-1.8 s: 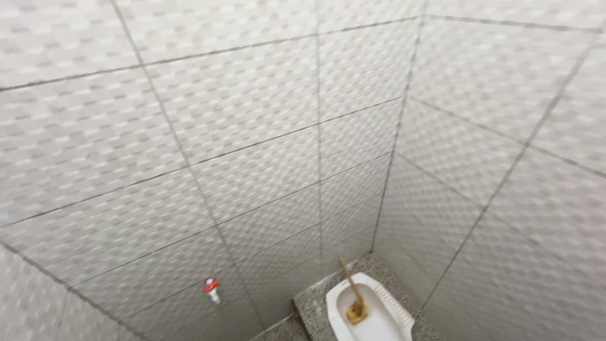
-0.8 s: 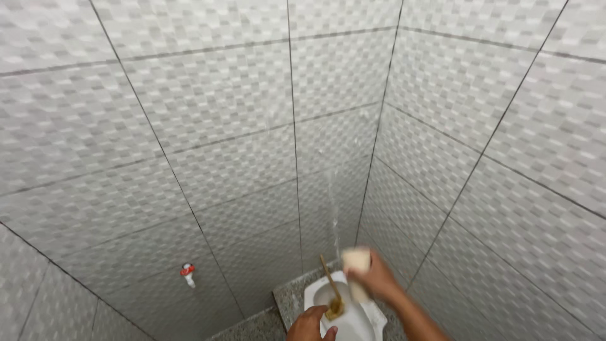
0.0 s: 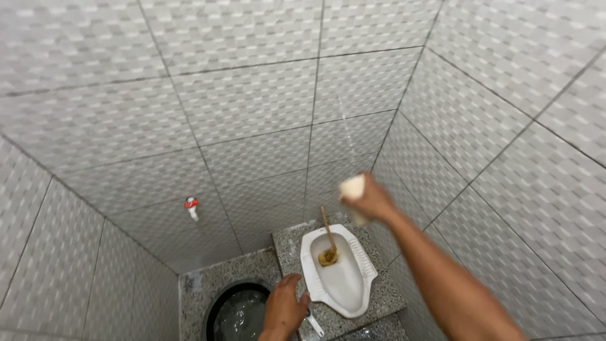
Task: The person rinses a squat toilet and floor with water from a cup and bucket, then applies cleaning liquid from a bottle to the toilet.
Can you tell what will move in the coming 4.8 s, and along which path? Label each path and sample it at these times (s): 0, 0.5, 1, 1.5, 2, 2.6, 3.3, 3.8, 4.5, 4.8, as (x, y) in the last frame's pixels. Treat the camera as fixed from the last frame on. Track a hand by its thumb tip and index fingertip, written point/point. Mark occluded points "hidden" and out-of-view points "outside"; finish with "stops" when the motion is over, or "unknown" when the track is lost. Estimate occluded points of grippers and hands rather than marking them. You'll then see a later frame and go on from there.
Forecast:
beige plastic cup: (356, 198) (283, 300) (264, 314) (263, 308) (267, 300) (250, 288) (320, 310) (396, 137) (375, 333) (336, 323)
left hand: (306, 293)/(298, 276) (241, 334)/(237, 318) outside/(209, 336) (225, 316)/(221, 309) (235, 315)/(231, 310) (249, 306)/(235, 281) (285, 338)/(289, 313) (317, 290)/(314, 260) (304, 330)/(301, 311) (289, 331)/(285, 314)
right hand: (340, 201)/(358, 180) (272, 307)/(285, 274) (253, 321)/(267, 293) (255, 306)/(266, 294) (261, 294)/(268, 288) (246, 299)/(252, 270) (304, 299)/(327, 279) (378, 126)/(396, 121) (360, 316)/(371, 313) (322, 323)/(339, 295)

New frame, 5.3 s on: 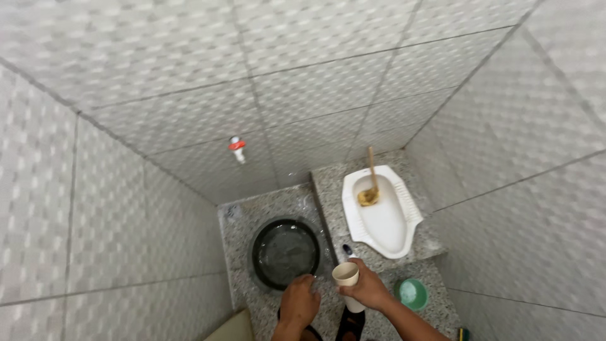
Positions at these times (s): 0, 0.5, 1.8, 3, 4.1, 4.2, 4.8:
beige plastic cup: (348, 284) (318, 281) (317, 226) outside (392, 179) (406, 137) (328, 251)
left hand: (317, 291)/(311, 276) (293, 283)/(288, 273) (306, 253)/(297, 238) (320, 105)/(305, 66) (321, 260)/(317, 241) (321, 257)/(316, 239) (290, 276)/(285, 263)
right hand: (338, 289)/(350, 259) (310, 274)/(322, 262) (311, 237)/(317, 214) outside (379, 173)/(393, 169) (388, 132)/(404, 130) (316, 253)/(329, 231)

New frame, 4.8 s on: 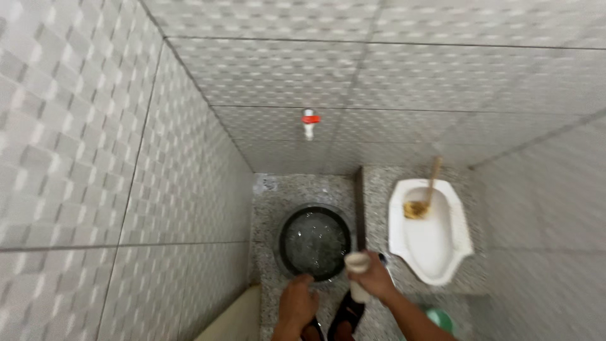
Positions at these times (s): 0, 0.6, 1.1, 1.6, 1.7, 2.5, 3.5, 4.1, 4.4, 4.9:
beige plastic cup: (359, 276) (315, 268) (331, 242) (354, 261) (372, 273) (503, 98) (512, 52) (363, 261) (351, 262) (322, 258)
left hand: (315, 292)/(311, 277) (308, 267)/(304, 261) (315, 264)/(312, 258) (342, 280)/(341, 263) (358, 287)/(359, 267) (395, 244)/(390, 219) (377, 267)/(370, 245) (317, 273)/(310, 258) (313, 269)/(308, 258) (314, 257)/(309, 252)
right hand: (346, 275)/(364, 253) (316, 259)/(318, 264) (326, 247)/(335, 234) (350, 272)/(361, 249) (361, 283)/(376, 260) (491, 95)/(526, 65) (476, 63)/(518, 29) (352, 254)/(366, 238) (343, 254)/(356, 246) (322, 249)/(323, 254)

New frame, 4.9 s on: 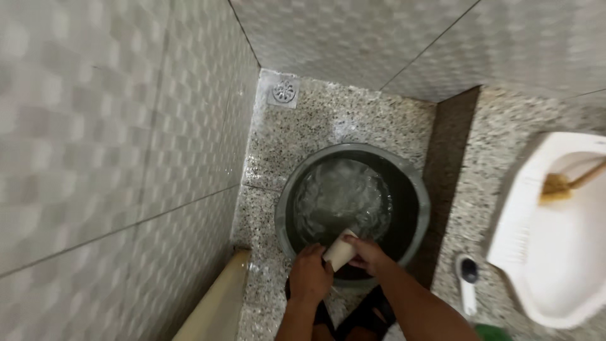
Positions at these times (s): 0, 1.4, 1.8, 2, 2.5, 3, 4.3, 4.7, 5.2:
beige plastic cup: (341, 250) hidden hidden hidden hidden hidden hidden outside (360, 287)

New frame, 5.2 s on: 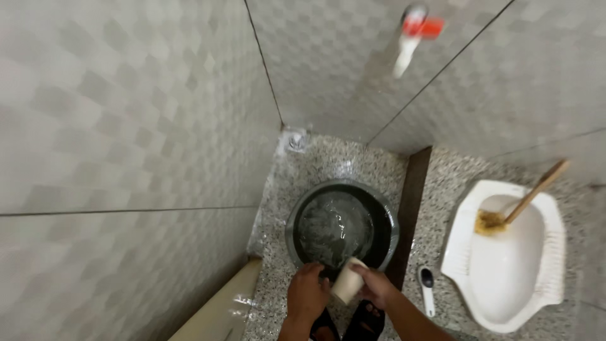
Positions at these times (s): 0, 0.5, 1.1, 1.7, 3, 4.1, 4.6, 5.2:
beige plastic cup: (349, 279) (346, 241) (435, 230) (537, 126) (505, 100) (485, 221) outside (466, 305)
left hand: (327, 280)/(321, 266) (321, 255)/(316, 245) (361, 248)/(356, 229) (453, 100)/(431, 60) (430, 92)/(436, 109) (397, 108)/(394, 123) (553, 73)/(562, 80) (385, 238)/(375, 231)
right hand: (352, 265)/(349, 270) (346, 232)/(351, 231) (420, 245)/(447, 209) (512, 158)/(572, 85) (486, 146)/(547, 53) (464, 234)/(503, 194) outside (450, 287)/(487, 263)

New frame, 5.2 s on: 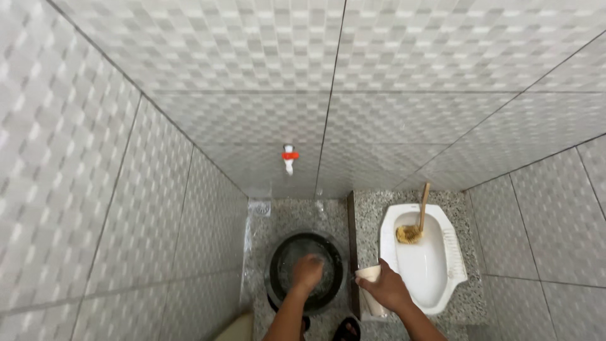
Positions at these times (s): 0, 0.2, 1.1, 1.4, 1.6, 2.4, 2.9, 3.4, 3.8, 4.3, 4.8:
beige plastic cup: (373, 289) (379, 303) (315, 278) (316, 274) (330, 253) (360, 265) (339, 47) (350, 196) (376, 293) (381, 66) (401, 327)
left hand: (321, 261)/(317, 258) (319, 282)/(311, 277) (300, 276)/(296, 274) (303, 275)/(300, 271) (305, 278)/(300, 273) (327, 277)/(321, 264) (323, 233)/(307, 212) (311, 279)/(295, 259) (319, 293)/(302, 276) (322, 282)/(300, 252) outside/(317, 335)
right hand: (358, 280)/(383, 258) (365, 294)/(386, 273) (316, 267)/(318, 273) (322, 263)/(319, 265) (329, 251)/(336, 246) (350, 277)/(367, 250) (307, 37)/(345, 19) (337, 202)/(350, 170) (338, 246)/(345, 225) (359, 30)/(370, 35) (386, 319)/(396, 300)

